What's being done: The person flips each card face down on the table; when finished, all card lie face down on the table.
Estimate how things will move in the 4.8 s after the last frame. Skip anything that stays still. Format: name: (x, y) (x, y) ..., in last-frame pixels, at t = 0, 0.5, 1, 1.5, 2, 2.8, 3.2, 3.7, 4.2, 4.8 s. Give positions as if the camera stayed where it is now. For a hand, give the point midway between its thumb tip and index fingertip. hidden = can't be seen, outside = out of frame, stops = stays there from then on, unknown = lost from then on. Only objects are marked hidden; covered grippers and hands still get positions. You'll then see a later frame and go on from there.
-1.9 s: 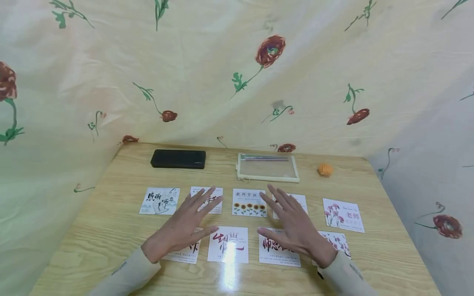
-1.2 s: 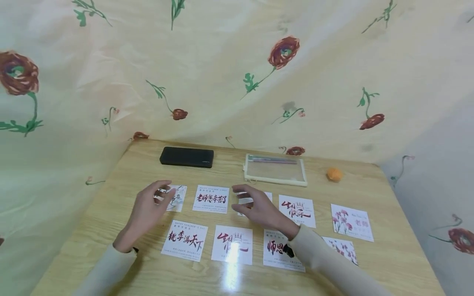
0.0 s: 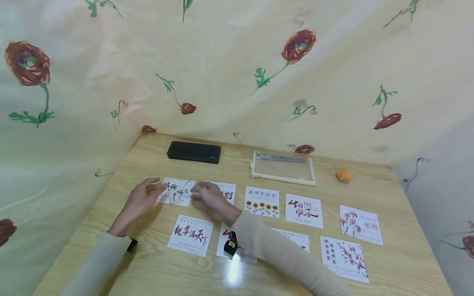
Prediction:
white card with black calligraphy: (176, 192) (178, 189) (177, 183) (179, 179) (177, 179) (177, 188) stops
left hand: (170, 182) (175, 183) (186, 183) (183, 178) (167, 177) (171, 188) (172, 189) (183, 179) (207, 182) (214, 186)
right hand: (203, 186) (203, 183) (197, 176) (193, 177) (201, 179) (201, 187) (202, 186) (217, 181) (241, 183) (247, 189)

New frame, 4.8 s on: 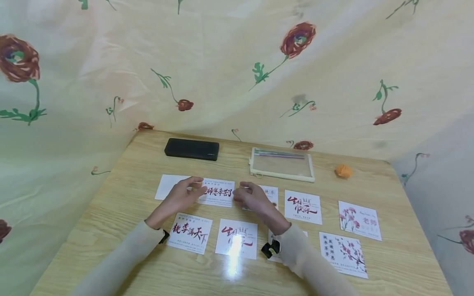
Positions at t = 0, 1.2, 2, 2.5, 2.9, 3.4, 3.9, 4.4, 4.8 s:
white card with a line of red calligraphy (老师您辛苦了): (217, 192) (219, 192) (224, 187) (223, 184) (223, 188) (221, 192) stops
left hand: (212, 184) (224, 188) (228, 185) (217, 182) (214, 187) (213, 192) (213, 191) (216, 189) (234, 187)
right hand: (245, 187) (241, 186) (235, 185) (244, 185) (246, 186) (244, 188) (244, 186) (252, 184) (271, 179)

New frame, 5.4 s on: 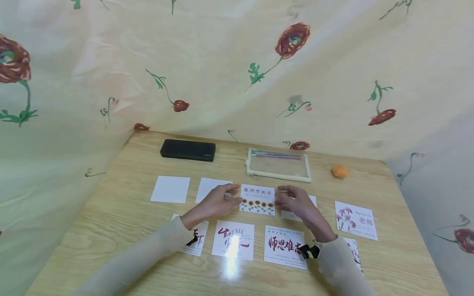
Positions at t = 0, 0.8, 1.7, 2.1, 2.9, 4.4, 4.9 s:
left hand: (249, 193) (250, 194) (263, 197) (269, 194) (253, 187) (250, 200) (267, 191)
right hand: (286, 191) (285, 192) (278, 192) (271, 192) (283, 189) (283, 190) (298, 189)

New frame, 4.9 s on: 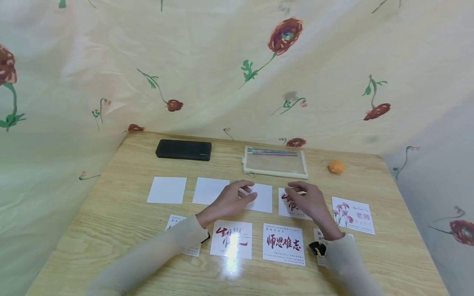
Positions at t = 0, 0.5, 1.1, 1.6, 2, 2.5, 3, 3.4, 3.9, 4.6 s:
birthday card with red calligraphy: (295, 204) (295, 204) (298, 204) (299, 204) (299, 204) (301, 201) (299, 204) (300, 195) (303, 197) (301, 202)
left hand: (264, 190) (288, 197) (296, 200) (297, 201) (298, 203) (301, 200) (310, 198) (302, 193) (296, 196) (297, 205)
right hand: (295, 187) (319, 192) (328, 201) (326, 202) (327, 199) (329, 191) (310, 197) (314, 197) (324, 197) (324, 202)

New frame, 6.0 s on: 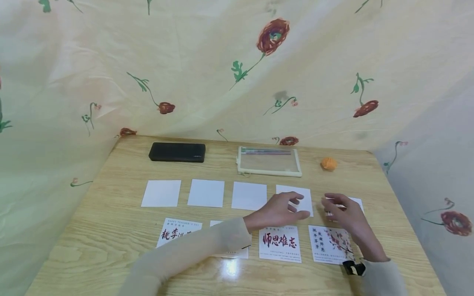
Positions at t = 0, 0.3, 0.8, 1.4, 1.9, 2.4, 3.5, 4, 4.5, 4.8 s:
pink carnation card: (347, 211) (347, 211) (346, 211) (345, 210) (345, 210) (348, 209) (341, 201) (340, 206) stops
left hand: (315, 205) (332, 206) (342, 203) (344, 204) (346, 206) (353, 206) (340, 195) (335, 204) (337, 206) (339, 209)
right hand: (332, 198) (348, 199) (373, 205) (376, 207) (377, 206) (379, 199) (358, 202) (363, 204) stops

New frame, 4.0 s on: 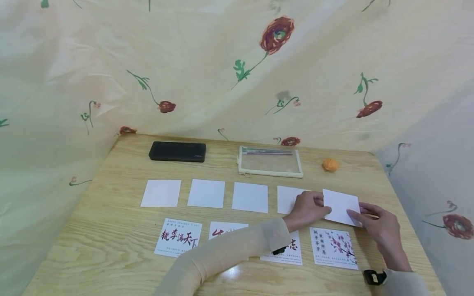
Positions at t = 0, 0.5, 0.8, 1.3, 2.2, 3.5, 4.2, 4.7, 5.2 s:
white card with large red calligraphy (桃李满天下): (178, 238) (178, 238) (178, 238) (178, 238) (178, 238) (178, 238) (181, 232) (180, 231) (186, 227)
left hand: (337, 206) (339, 208) (341, 210) (336, 210) (232, 203) (170, 217) (172, 216) (173, 213) (192, 212)
right hand: (365, 206) (367, 206) (368, 206) (354, 205) (274, 220) (212, 231) (211, 223) (212, 221) (209, 216)

